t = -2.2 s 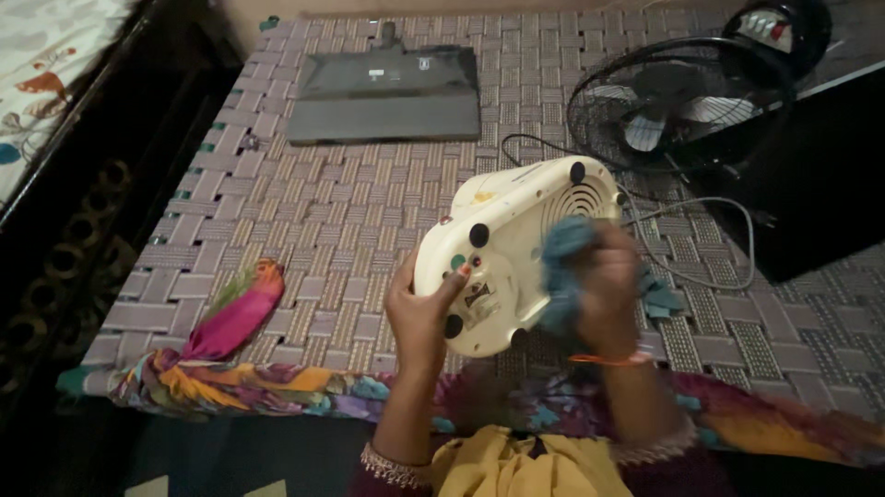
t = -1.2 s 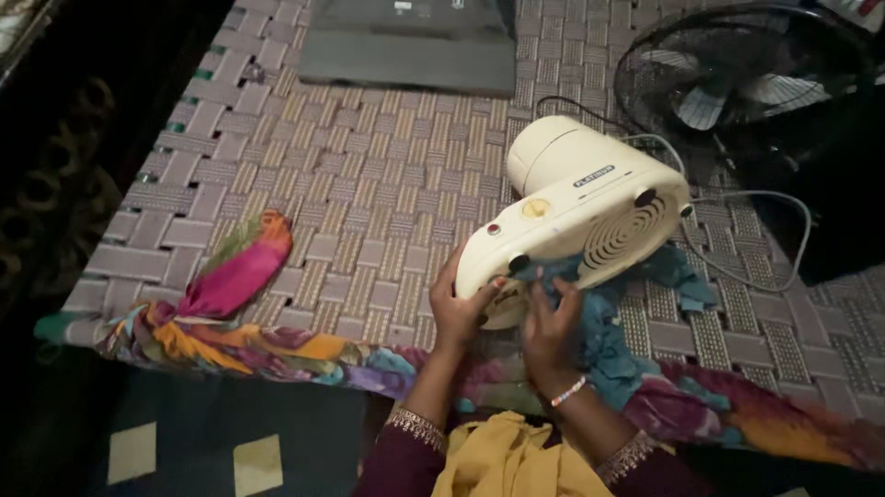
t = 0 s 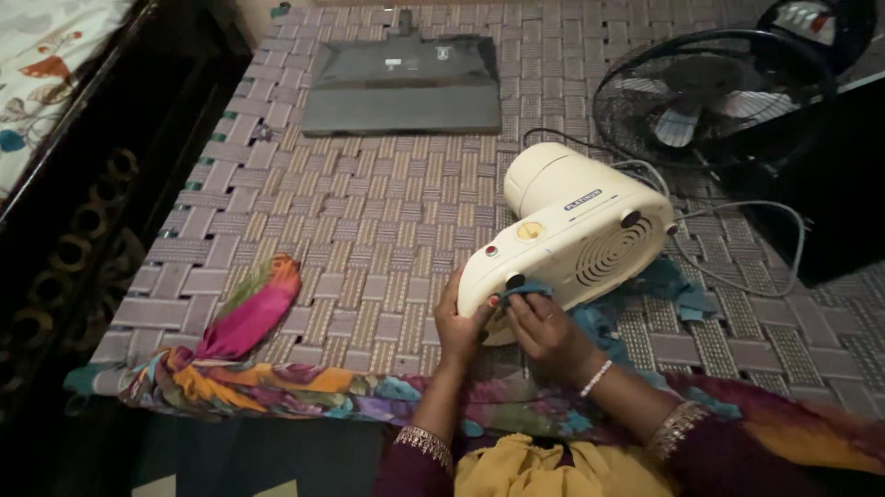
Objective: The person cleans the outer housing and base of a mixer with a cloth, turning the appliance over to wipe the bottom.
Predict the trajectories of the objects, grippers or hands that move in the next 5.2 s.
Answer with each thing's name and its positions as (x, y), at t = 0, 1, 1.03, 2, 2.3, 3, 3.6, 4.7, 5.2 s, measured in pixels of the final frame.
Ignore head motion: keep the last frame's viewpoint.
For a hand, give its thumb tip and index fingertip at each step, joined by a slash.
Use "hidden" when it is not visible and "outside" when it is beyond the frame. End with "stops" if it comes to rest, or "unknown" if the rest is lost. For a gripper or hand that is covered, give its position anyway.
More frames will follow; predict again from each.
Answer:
teal blue cloth: (602, 315) (574, 336) (566, 333) (573, 306) (600, 313) (574, 302) (594, 319) (611, 305) (581, 318)
right hand: (520, 331)/(510, 303) (545, 319)/(556, 310) (541, 316)/(554, 303) (589, 277)/(606, 265) (565, 286)/(572, 279) (603, 255)/(608, 253) (564, 277)/(567, 270) (662, 242)/(665, 237) (589, 284)/(591, 278)

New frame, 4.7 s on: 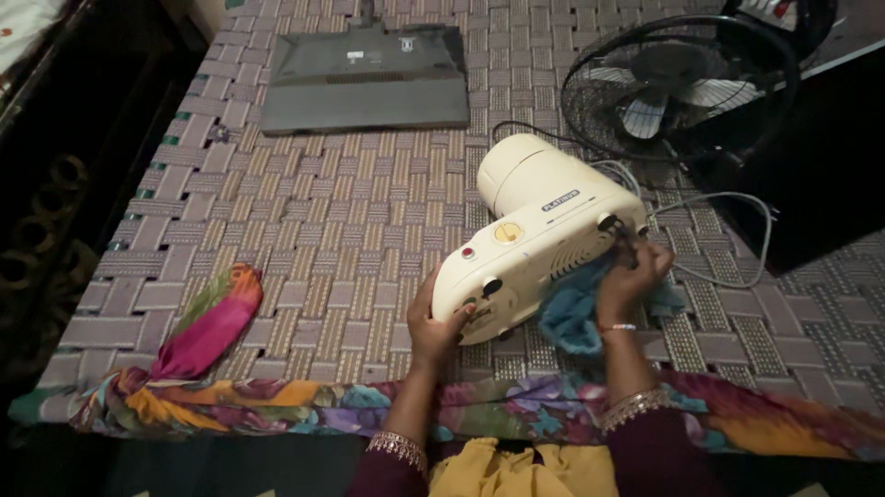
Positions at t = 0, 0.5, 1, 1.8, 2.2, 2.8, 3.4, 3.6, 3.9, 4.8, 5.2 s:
teal blue cloth: (577, 306) (547, 322) (552, 321) (575, 324) (552, 326) (552, 329) (572, 328) (551, 327) (563, 318) (561, 332) (559, 333)
left hand: (473, 306)/(441, 264) (472, 304)/(440, 263) (481, 305)/(446, 265) (482, 301)/(446, 260) (485, 302)/(448, 262) (487, 302)/(449, 261) (486, 302)/(447, 261) (487, 303)/(450, 261) (490, 302)/(451, 262) (449, 289)/(444, 259) (453, 289)/(451, 260)
right hand: (625, 241)/(628, 236) (554, 287)/(555, 281) (578, 290)/(584, 277) (616, 262)/(617, 254) (572, 284)/(570, 284) (561, 295)/(565, 292) (527, 306)/(527, 301) (563, 288)/(563, 287) (587, 265)/(592, 268) (480, 329)/(471, 304) (493, 332)/(479, 316)

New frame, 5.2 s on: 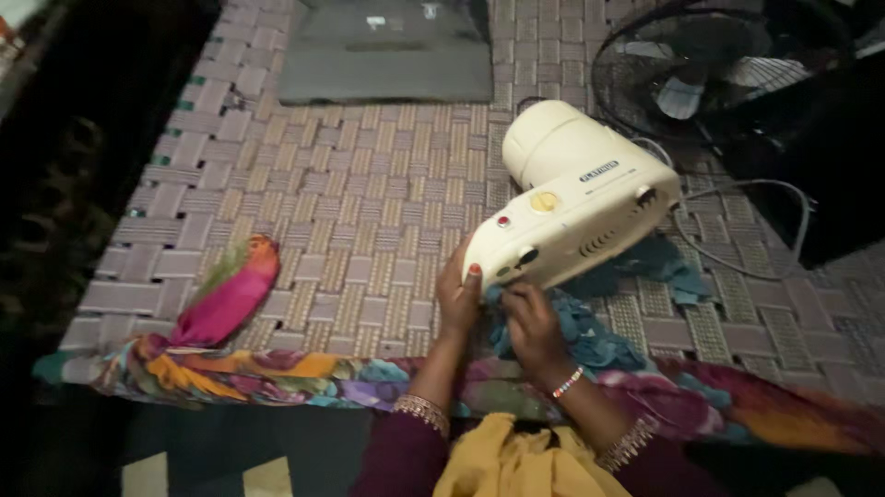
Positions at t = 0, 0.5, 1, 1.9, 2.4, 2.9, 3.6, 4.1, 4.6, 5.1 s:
teal blue cloth: (581, 315) (577, 317) (585, 314) (578, 314) (588, 302) (583, 295) (581, 310) (579, 294) (590, 313) (588, 305)
left hand: (475, 266)/(473, 236) (458, 267)/(473, 244) (452, 261)/(471, 260) (455, 262)/(473, 264) (456, 262)/(472, 261) (457, 264)/(473, 263) (497, 284)/(465, 241) (501, 275)/(472, 248) stops
right hand: (513, 311)/(500, 294) (491, 323)/(471, 300) (503, 293)/(493, 258) (499, 305)/(486, 276) (505, 293)/(489, 282) (487, 236)/(493, 233) (508, 320)/(496, 283) (585, 272)/(582, 256) (531, 285)/(553, 260) (553, 277)/(559, 251)

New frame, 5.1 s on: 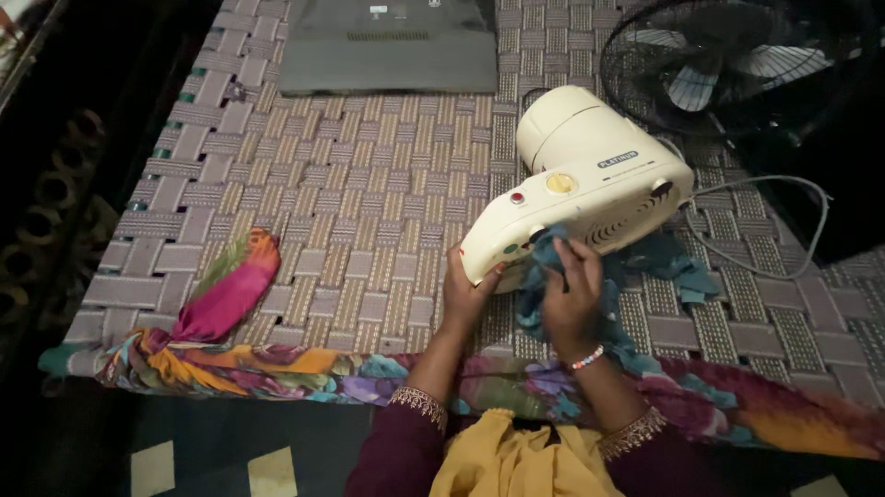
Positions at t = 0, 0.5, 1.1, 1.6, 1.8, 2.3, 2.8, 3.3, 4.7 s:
left hand: (503, 262)/(470, 238) (500, 259)/(469, 237) (500, 254)/(472, 232) (497, 257)/(466, 232) (498, 258)/(468, 234) (496, 257)/(466, 233) (473, 258)/(468, 236) (468, 258)/(463, 235) (455, 251)/(470, 231)
right hand: (556, 266)/(563, 240) (555, 283)/(556, 254) (531, 295)/(531, 272) (529, 293)/(530, 272) (535, 288)/(536, 261) (530, 282)/(535, 255) (514, 295)/(517, 280) (498, 309)/(495, 290) (488, 295)/(483, 272)

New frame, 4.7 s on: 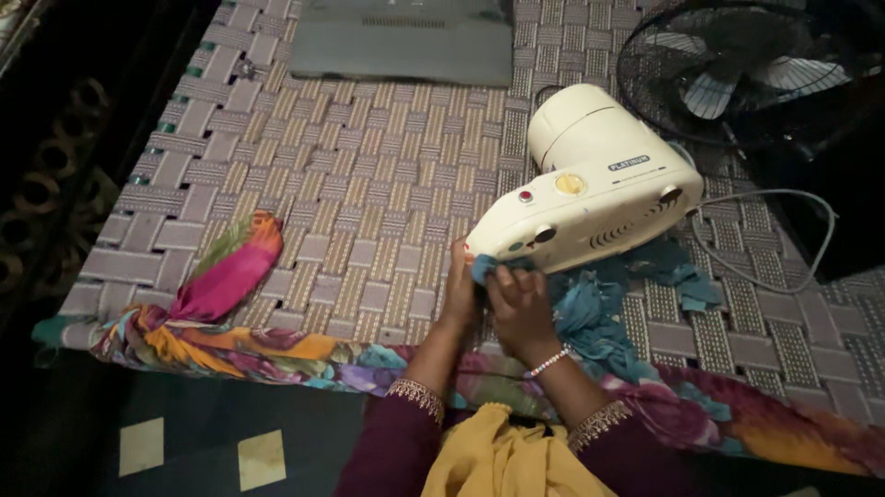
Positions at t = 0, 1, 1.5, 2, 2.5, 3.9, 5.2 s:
left hand: (465, 251)/(479, 232) (491, 263)/(473, 236) (490, 261)/(476, 235) (488, 255)/(475, 238) (492, 257)/(474, 233) (495, 258)/(477, 234) (500, 259)/(481, 232)
right hand: (494, 297)/(491, 273) (504, 294)/(508, 262) (510, 303)/(517, 271) (511, 301)/(512, 272) (515, 285)/(518, 265) (535, 294)/(539, 263) (537, 297)/(555, 257)

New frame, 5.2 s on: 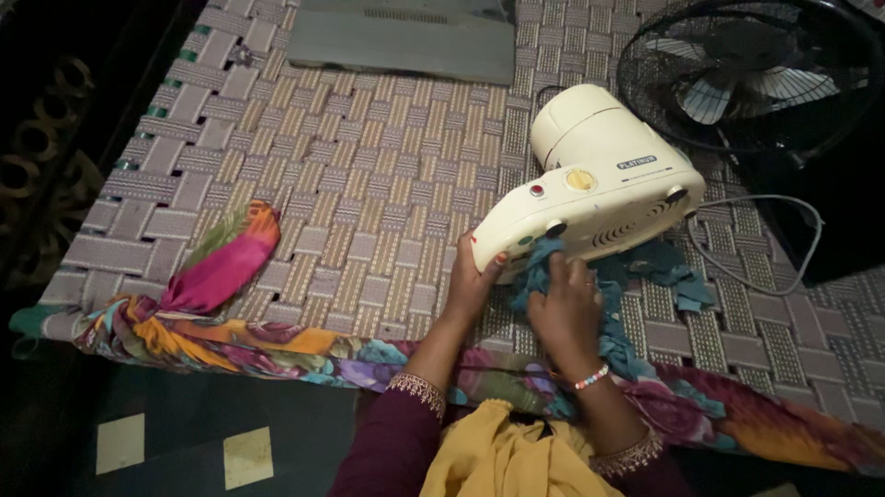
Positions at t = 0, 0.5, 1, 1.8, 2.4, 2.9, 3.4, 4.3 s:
right hand: (539, 295)/(557, 255) (514, 297)/(544, 253) (527, 266)/(541, 263) (513, 307)/(507, 291) (546, 282)/(556, 260) (500, 312)/(506, 308) (497, 310)/(500, 301) (503, 299)/(500, 282)

